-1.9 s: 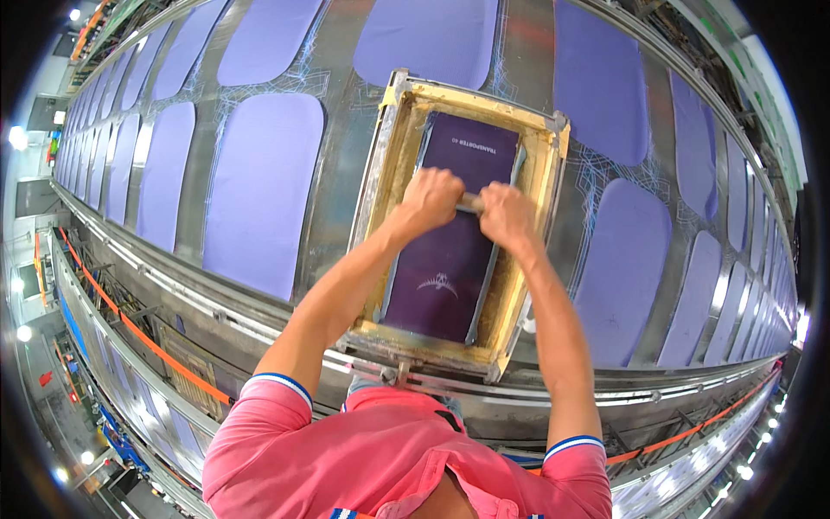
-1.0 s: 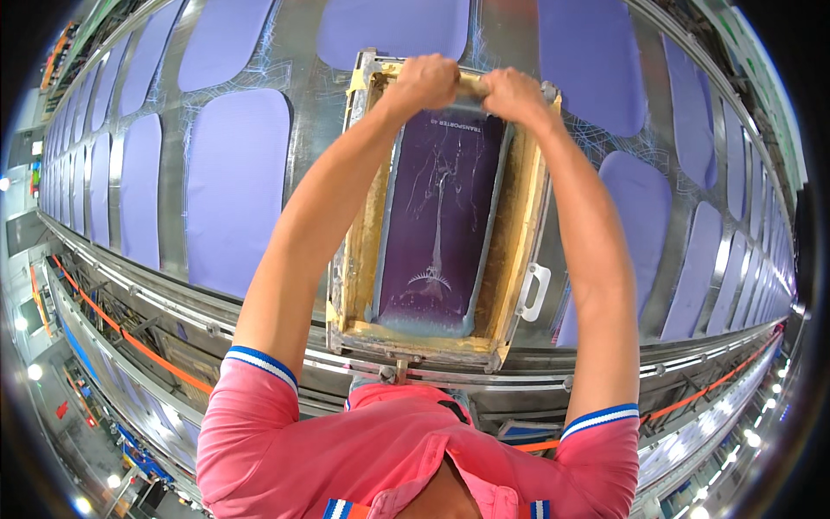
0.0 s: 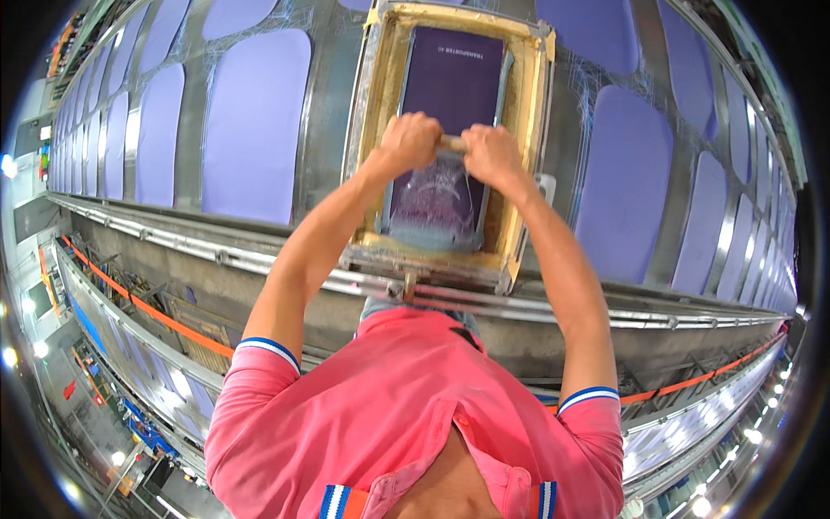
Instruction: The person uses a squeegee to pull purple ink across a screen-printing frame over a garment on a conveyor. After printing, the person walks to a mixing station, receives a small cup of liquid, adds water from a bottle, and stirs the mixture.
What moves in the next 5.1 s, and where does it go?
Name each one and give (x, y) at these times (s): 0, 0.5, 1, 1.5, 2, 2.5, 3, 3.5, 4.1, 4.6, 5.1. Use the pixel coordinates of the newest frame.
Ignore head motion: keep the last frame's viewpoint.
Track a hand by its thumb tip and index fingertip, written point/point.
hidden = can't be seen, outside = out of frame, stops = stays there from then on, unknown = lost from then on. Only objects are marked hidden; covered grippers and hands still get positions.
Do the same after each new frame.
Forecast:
wooden-handled squeegee: (451, 144) (476, 25) (435, 241) (440, 243) (291, 216) (273, 237) (291, 102) (321, 6) (279, 219) (314, 44) (293, 124)
screen-printing frame with purple mesh: (447, 140) (447, 140) (447, 140) (454, 133) (307, 109) (293, 119) stops
left hand: (426, 144)/(434, 140) (451, 23)/(454, 21) (413, 239)/(424, 230) (425, 245)/(430, 235) (274, 215)/(283, 203) (257, 234)/(266, 220) (274, 112)/(283, 96) (304, 8)/(311, 6) (266, 218)/(273, 213) (292, 49)/(302, 46) (274, 127)/(279, 125)
right hand: (473, 148)/(470, 147) (497, 34)/(492, 30) (453, 241)/(452, 238) (563, 166)/(562, 168) (406, 126)/(409, 132) (386, 134)/(393, 145) (377, 116)/(396, 114) (325, 12)/(330, 2) (292, 219)/(293, 218) (332, 48)/(332, 47) (307, 121)/(308, 122)

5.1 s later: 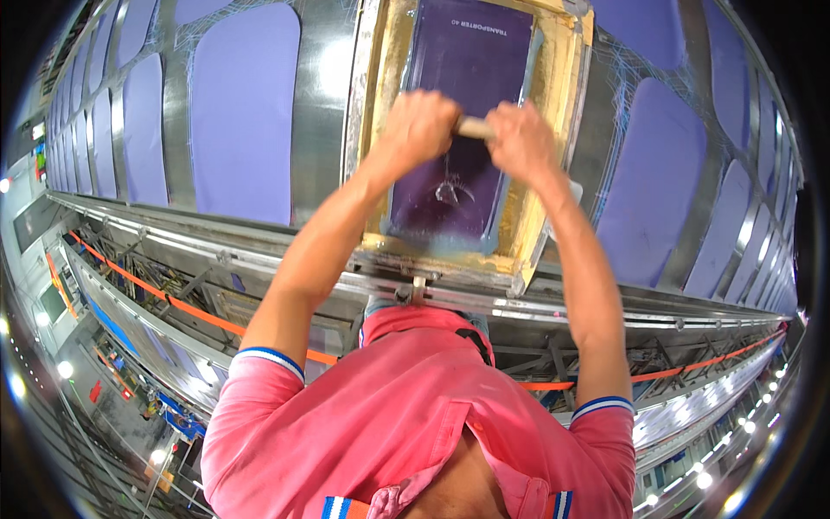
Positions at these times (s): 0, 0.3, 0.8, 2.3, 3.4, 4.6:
wooden-handled squeegee: (472, 128) (442, 248) (498, 1) (415, 216) (295, 206) (285, 36)
screen-printing frame with purple mesh: (462, 123) (462, 123) (462, 123) (404, 98) (286, 113) (264, 115)
left hand: (440, 125)/(447, 124) (420, 243)/(430, 236) outside (398, 222)/(395, 218) (291, 209)/(289, 204) (261, 46)/(271, 40)
right hand: (497, 130)/(496, 131) (464, 249)/(463, 246) (518, 21)/(515, 9) (553, 121)/(554, 118) (416, 109)/(419, 107) (302, 38)/(303, 35)

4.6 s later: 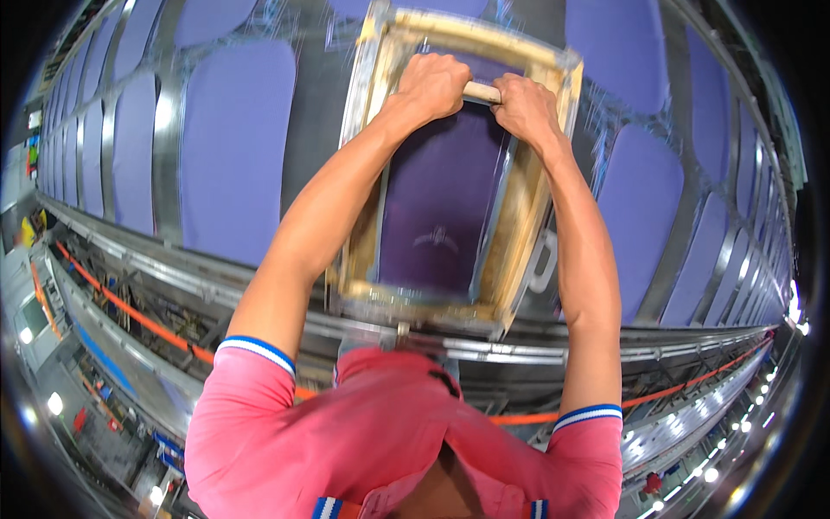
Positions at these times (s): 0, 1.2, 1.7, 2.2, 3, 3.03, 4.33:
wooden-handled squeegee: (480, 93) (488, 65) (430, 298) (487, 97) (437, 280) (433, 288) (307, 284)
screen-printing frame with purple mesh: (447, 175) (447, 175) (447, 175) (447, 175) (447, 175) (447, 175) (312, 157)
left hand: (447, 91)/(455, 88) (459, 61)/(468, 55) (409, 297)/(420, 290) (456, 95)/(464, 89) (413, 276)/(422, 270) (412, 284)/(420, 276) (294, 287)/(294, 281)
right hand: (503, 105)/(497, 100) (514, 78)/(503, 68) (454, 301)/(450, 295) (511, 112)/(501, 102) (457, 282)/(454, 276) (453, 290)/(452, 282) (435, 195)/(431, 191)

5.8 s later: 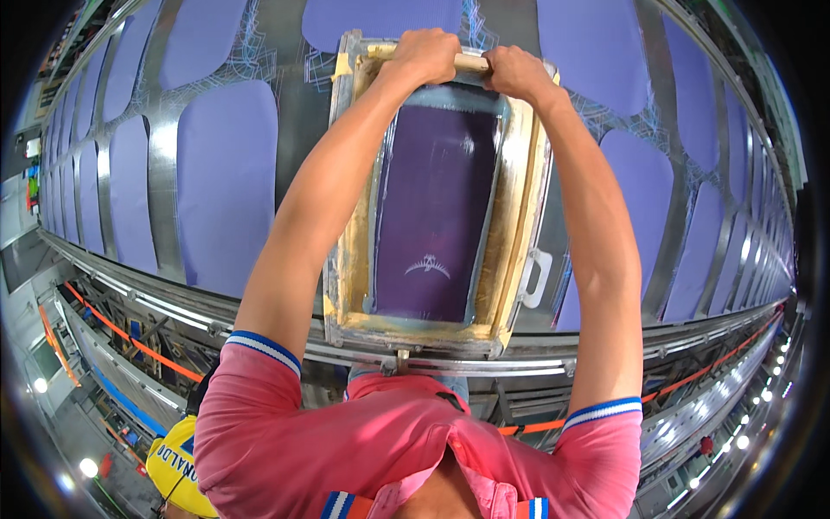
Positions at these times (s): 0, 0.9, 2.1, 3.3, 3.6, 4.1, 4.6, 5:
wooden-handled squeegee: (468, 65) (443, 189) (437, 248) (422, 322) (426, 318) (296, 306) (265, 306) (269, 300)
screen-printing frame with purple mesh: (436, 201) (436, 201) (436, 201) (436, 201) (436, 197) (286, 179) (271, 184) (276, 182)
left hand: (437, 65)/(454, 58) (413, 192)/(429, 186) (408, 251)/(423, 242) (404, 323)/(413, 315) (403, 322)/(415, 307) (278, 309)/(291, 293) (244, 305)/(255, 294) (246, 305)/(257, 293)
right hand: (494, 79)/(491, 71) (473, 199)/(468, 194) (465, 253)/(462, 249) (463, 306)/(471, 286) (547, 222)/(546, 218) (415, 209)/(417, 202) (375, 205)/(380, 205) (363, 197)/(365, 193)

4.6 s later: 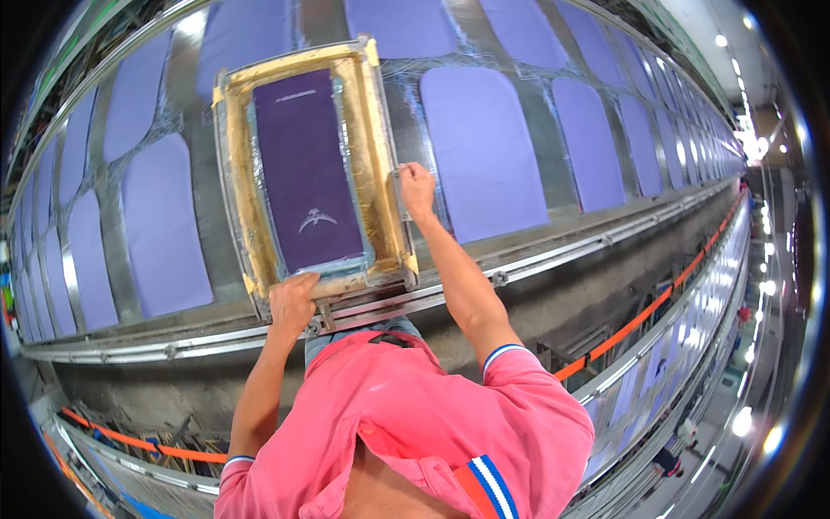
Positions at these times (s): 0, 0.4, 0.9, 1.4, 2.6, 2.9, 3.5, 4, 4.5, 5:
wooden-handled squeegee: (327, 285) (324, 287) (303, 180) (306, 73) (314, 176) (308, 84) (324, 228) (316, 163) (310, 85) (330, 272)
left hand: (304, 293)/(314, 276) (301, 301)/(310, 283) (286, 193)/(289, 178) (288, 84)/(291, 83) (295, 182)/(303, 177) (290, 90)/(296, 86) (307, 231)/(312, 228) (296, 173)/(304, 167) (290, 92)/(296, 90) (312, 274)/(318, 264)
right hand: (401, 165)/(401, 169) (388, 164)/(385, 166) (395, 168)/(392, 173) (317, 74)/(316, 66) (335, 174)/(332, 173) (330, 83)/(328, 83) (344, 218)/(342, 219) (337, 160)/(334, 160) (330, 85)/(328, 85) (343, 270)/(343, 261)

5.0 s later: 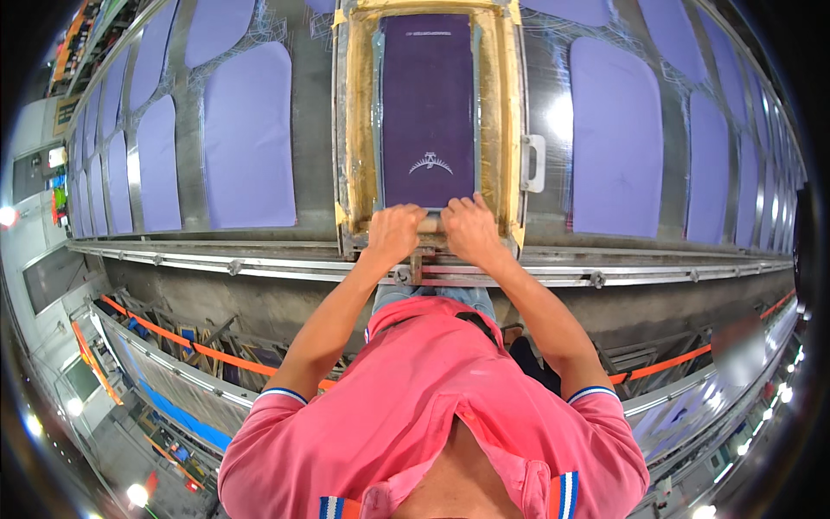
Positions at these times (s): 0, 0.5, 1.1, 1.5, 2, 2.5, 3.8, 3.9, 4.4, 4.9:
wooden-handled squeegee: (431, 224) (429, 224) (266, 227) (255, 233) (256, 191) (253, 53) (256, 50) (252, 47) (250, 199) (250, 129)
screen-printing frame with purple mesh: (428, 119) (434, 111) (270, 120) (261, 138) (272, 141) (262, 148) stops
left hand: (410, 222)/(418, 213) (397, 228)/(413, 214) (248, 231)/(258, 219) (241, 237)/(247, 227) (244, 196)/(248, 182) (240, 58)/(245, 53) (242, 61)/(246, 59) (240, 51)/(241, 52) (239, 199)/(242, 198) (235, 135)/(241, 130)
right hand: (445, 226)/(447, 216) (531, 123)/(531, 127) (342, 125)/(348, 129) (344, 131)/(353, 132) (338, 137)/(349, 138) (244, 53)/(249, 35) (266, 57)/(269, 54) (264, 50)/(268, 45) (259, 193)/(261, 194) (261, 128)/(262, 125)

